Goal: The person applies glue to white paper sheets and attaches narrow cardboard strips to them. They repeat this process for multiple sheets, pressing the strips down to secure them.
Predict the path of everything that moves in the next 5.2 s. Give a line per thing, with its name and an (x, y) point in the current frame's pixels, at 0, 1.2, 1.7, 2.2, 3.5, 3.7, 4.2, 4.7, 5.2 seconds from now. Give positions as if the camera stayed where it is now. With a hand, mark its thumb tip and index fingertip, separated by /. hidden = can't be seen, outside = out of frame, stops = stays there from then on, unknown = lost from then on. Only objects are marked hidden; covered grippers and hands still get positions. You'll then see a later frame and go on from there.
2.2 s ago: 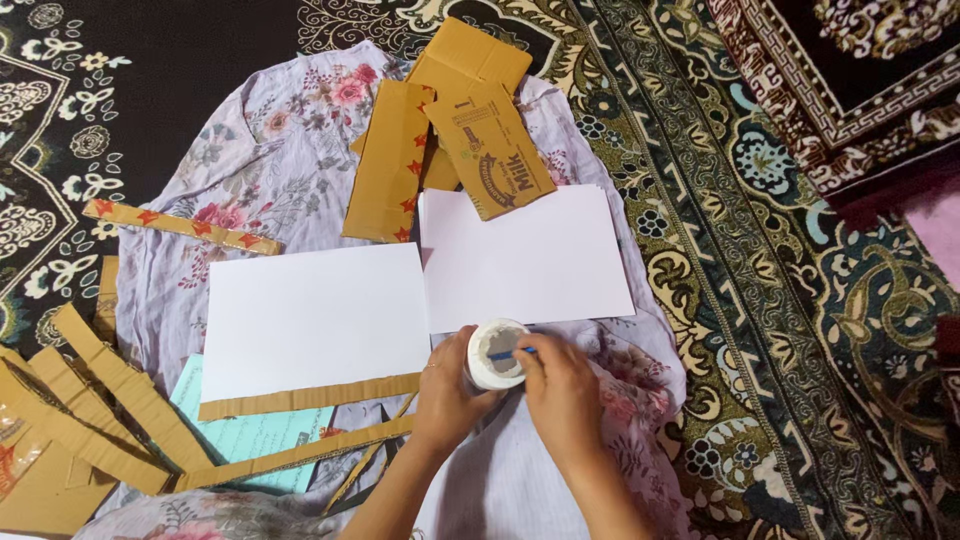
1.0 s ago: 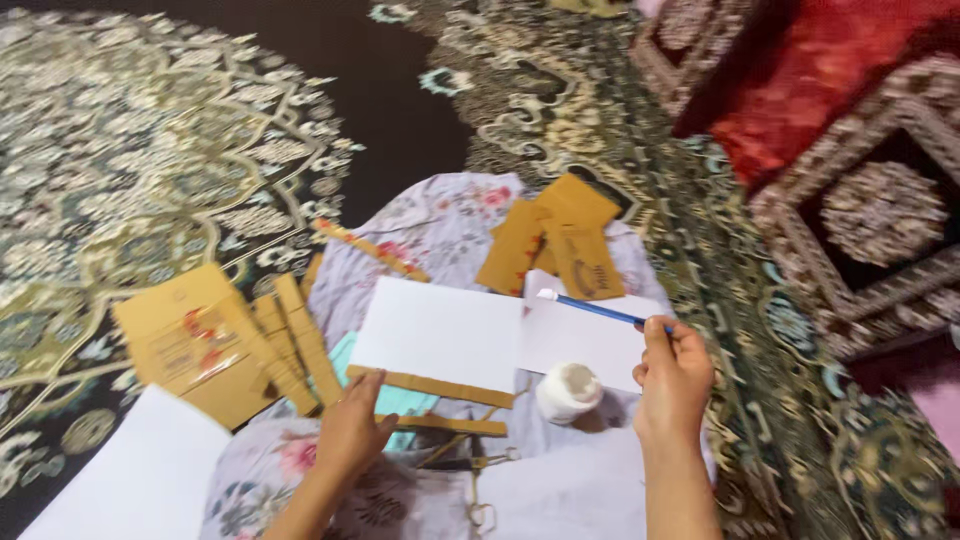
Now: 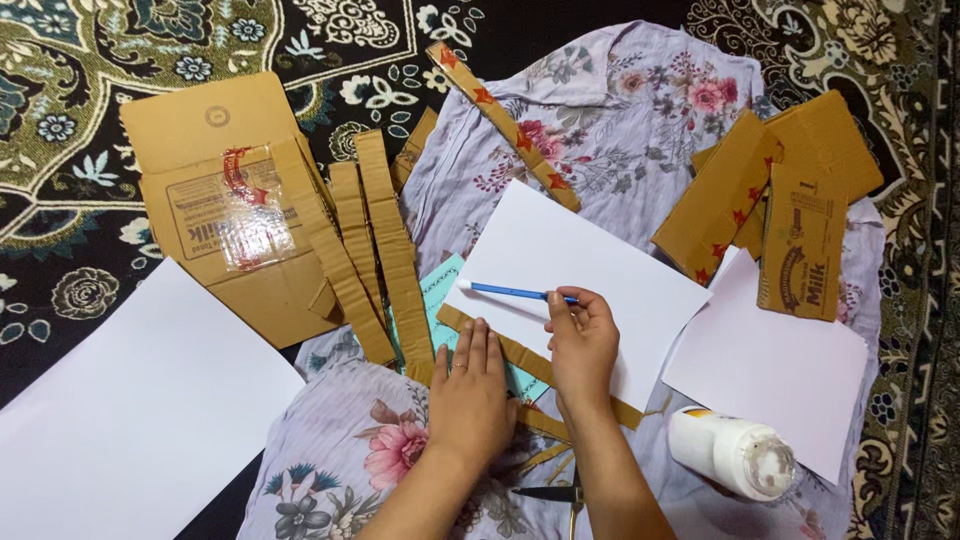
blue glue brush: (518, 293) (521, 297) (553, 319) (536, 303) (597, 351) (594, 351) (604, 355) (630, 370) (652, 379)
right hand: (551, 297)/(556, 293) (555, 303)/(559, 299) (586, 327)/(591, 321) (568, 309)/(571, 305) (633, 374)/(636, 365) (630, 377)/(623, 358) (637, 377)/(628, 362) (666, 396)/(655, 383) (691, 406)/(676, 393)

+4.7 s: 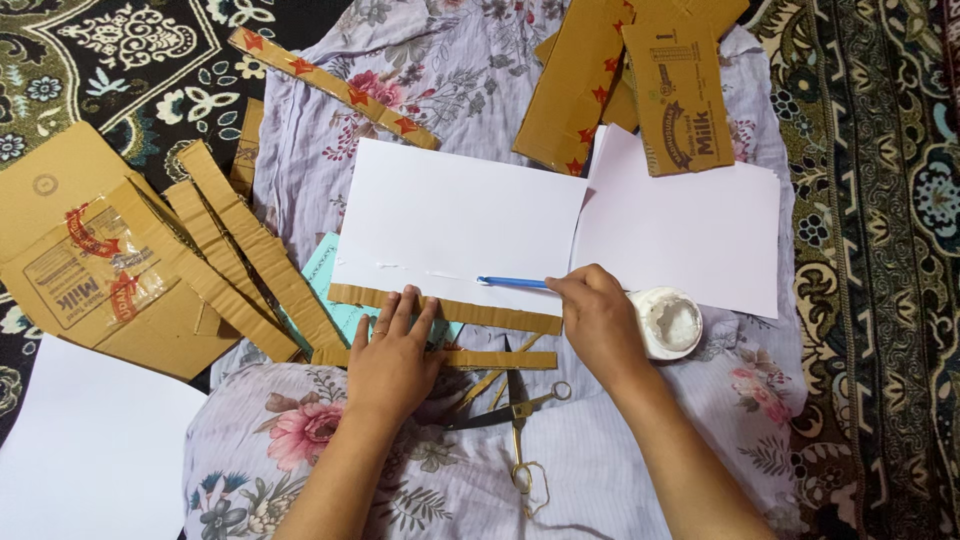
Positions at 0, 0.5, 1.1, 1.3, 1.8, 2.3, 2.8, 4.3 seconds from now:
blue glue brush: (522, 282) (544, 282) (565, 286) (569, 286) (547, 291) (519, 313) (514, 320) (542, 336)
white paper sheet with cardboard edging: (459, 233) (459, 233) (459, 233) (459, 233) (467, 220) (411, 218) (415, 206) (415, 206)
left hand: (441, 354)/(431, 294) (444, 351)/(433, 295) (433, 343)/(430, 293) (417, 313)/(390, 293) (406, 278)/(393, 296) (356, 267)/(343, 263) (440, 322)/(429, 301) (440, 319)/(428, 302)
right hand: (563, 294)/(550, 285) (590, 294)/(573, 286) (615, 301)/(596, 296) (623, 308)/(605, 296) (588, 323)/(583, 306) (547, 341)/(544, 323) (544, 342)/(541, 327) (574, 366)/(571, 350)

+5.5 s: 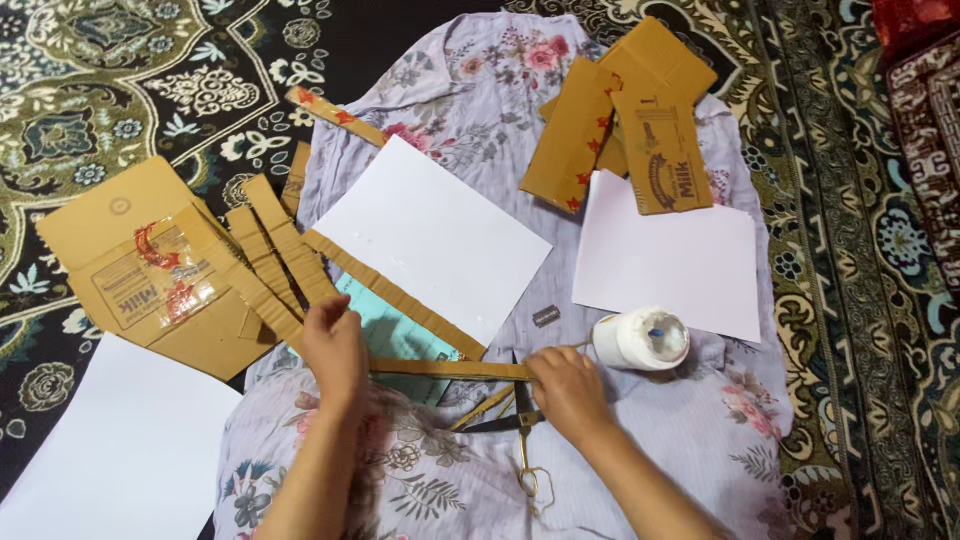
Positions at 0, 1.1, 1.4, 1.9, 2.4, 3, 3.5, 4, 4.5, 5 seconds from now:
narrow plain cardboard strip: (438, 369) (408, 241) (417, 246) (418, 254) (416, 257) (414, 259) (414, 259) (412, 259) (413, 264) (417, 257)
left hand: (351, 314)/(349, 302) (314, 197)/(316, 204) (322, 207)/(317, 212) (322, 211)/(316, 212) (324, 216)/(316, 217) (324, 217)/(315, 218) (325, 220)/(314, 219) (323, 220)/(314, 221) (324, 220)/(314, 217) (333, 203)/(329, 201)
right hand: (535, 383)/(525, 361) (479, 309)/(480, 284) (496, 296)/(498, 287) (504, 310)/(506, 309) (502, 312)/(505, 312) (498, 314)/(503, 314) (497, 313)/(504, 314) (494, 311)/(508, 312) (493, 317)/(512, 318) (494, 314)/(513, 319)

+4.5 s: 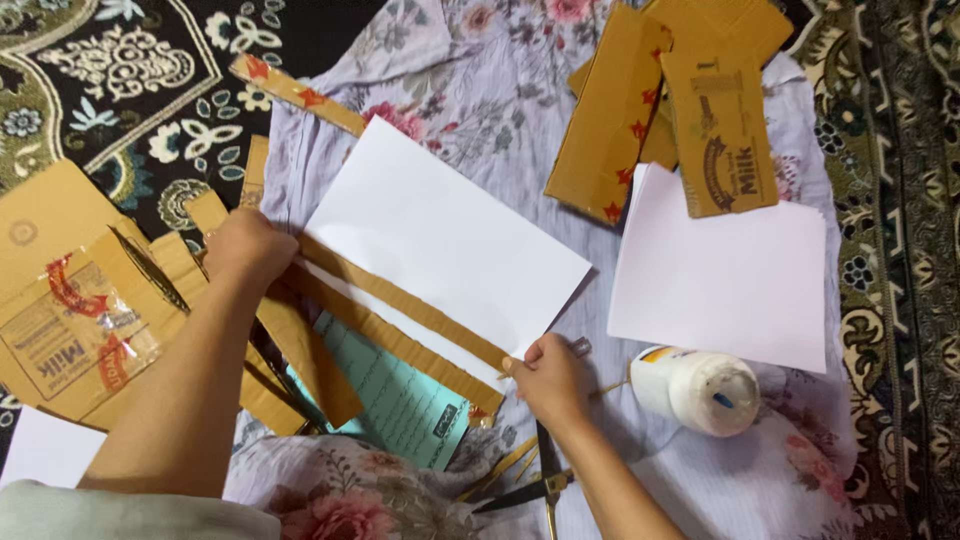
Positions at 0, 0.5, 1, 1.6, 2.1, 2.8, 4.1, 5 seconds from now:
narrow plain cardboard strip: (405, 303) (408, 301) (403, 298) (396, 299) (394, 298) (392, 298) (384, 283) (321, 241)
left hand: (290, 245)/(277, 239) (294, 234)/(289, 232) (469, 388)/(461, 332) (464, 386)/(455, 331) (462, 382)/(453, 345) (472, 387)/(460, 363) (476, 376)/(473, 366) (468, 377)/(464, 349)
right hand: (506, 358)/(529, 359) (507, 356)/(531, 360) (504, 358)/(529, 359) (516, 394)/(502, 352) (519, 367)/(476, 332) (443, 343)/(407, 310) (391, 302)/(344, 262) (339, 266)/(317, 241)

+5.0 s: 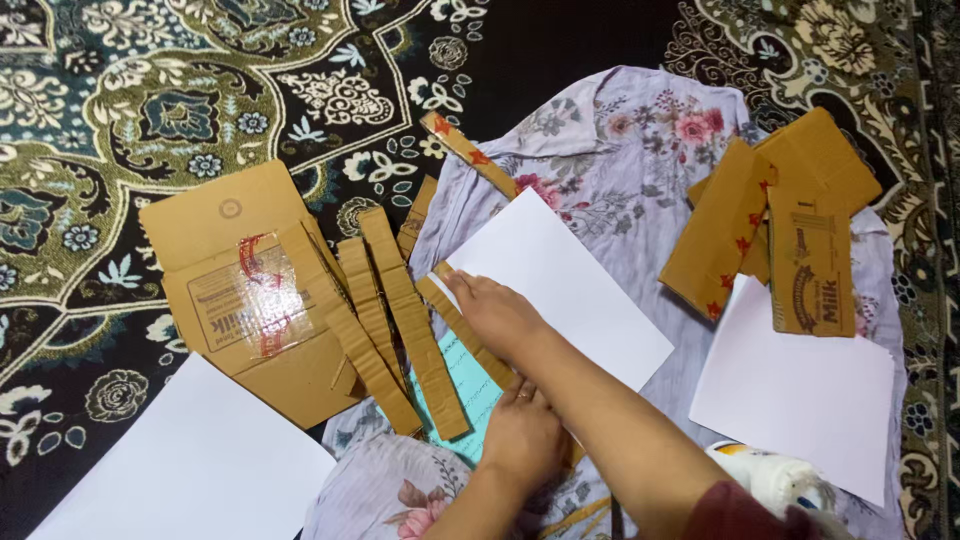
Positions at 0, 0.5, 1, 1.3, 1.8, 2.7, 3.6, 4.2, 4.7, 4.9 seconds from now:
white paper sheet with cardboard edging: (555, 303) (555, 303) (555, 303) (555, 303) (555, 303) (573, 327) (592, 374) (609, 378) (604, 363) (604, 363)
narrow plain cardboard strip: (447, 276) (505, 334) (512, 333) (516, 334) (553, 360) stops
left hand: (560, 429)/(557, 403) (557, 424)/(554, 392) (551, 410)/(555, 370) (550, 407)/(548, 367) (551, 405)/(554, 364) (511, 382)/(484, 356) (499, 486)/(491, 445) (511, 527)/(508, 487) (417, 487)/(375, 439) (418, 479)/(369, 420)
right hand: (468, 302)/(453, 276) (545, 356)/(535, 347) (587, 409)/(568, 375) (606, 450)/(588, 407) (635, 467)/(625, 425) (621, 430)/(626, 441) (685, 529)/(685, 517) (685, 539)/(674, 530) (534, 438)/(523, 437) (477, 404)/(469, 397)

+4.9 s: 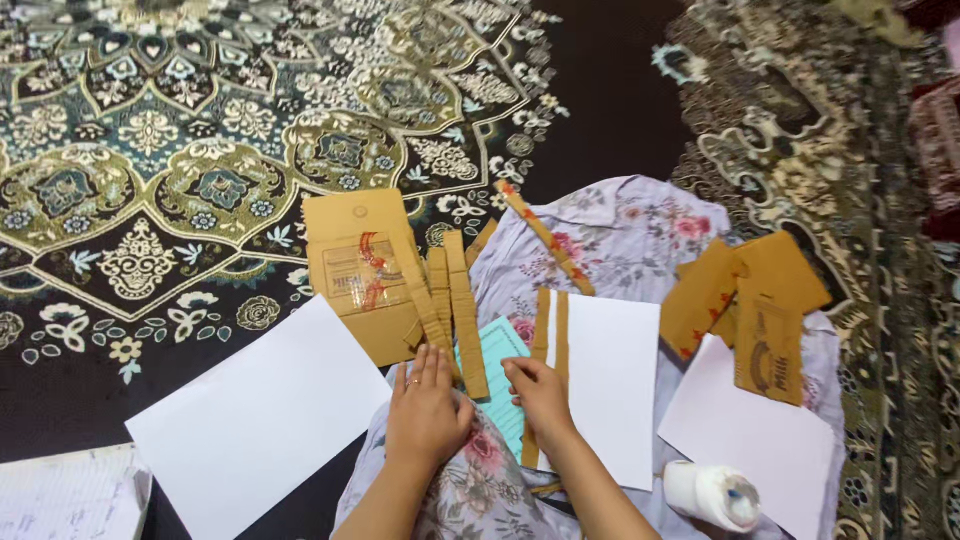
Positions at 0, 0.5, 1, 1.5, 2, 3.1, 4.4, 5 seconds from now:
narrow cardboard strip with printed back: (425, 305) (419, 274) (537, 325) (672, 407) (649, 401) (606, 422) (589, 367) (573, 372)
left hand: (465, 399)/(440, 355) (464, 381)/(450, 369) (467, 390)/(457, 379) (619, 472)/(609, 441) (644, 478)/(655, 487) (580, 506)/(583, 490) (583, 491)/(580, 474) (589, 486)/(585, 474)
right hand: (508, 368)/(501, 367) (421, 330)/(415, 321) (622, 384)/(627, 360) (638, 503)/(646, 497) (649, 537)/(661, 524) (599, 512)/(595, 498) (582, 463)/(585, 448) (754, 480)/(759, 474)

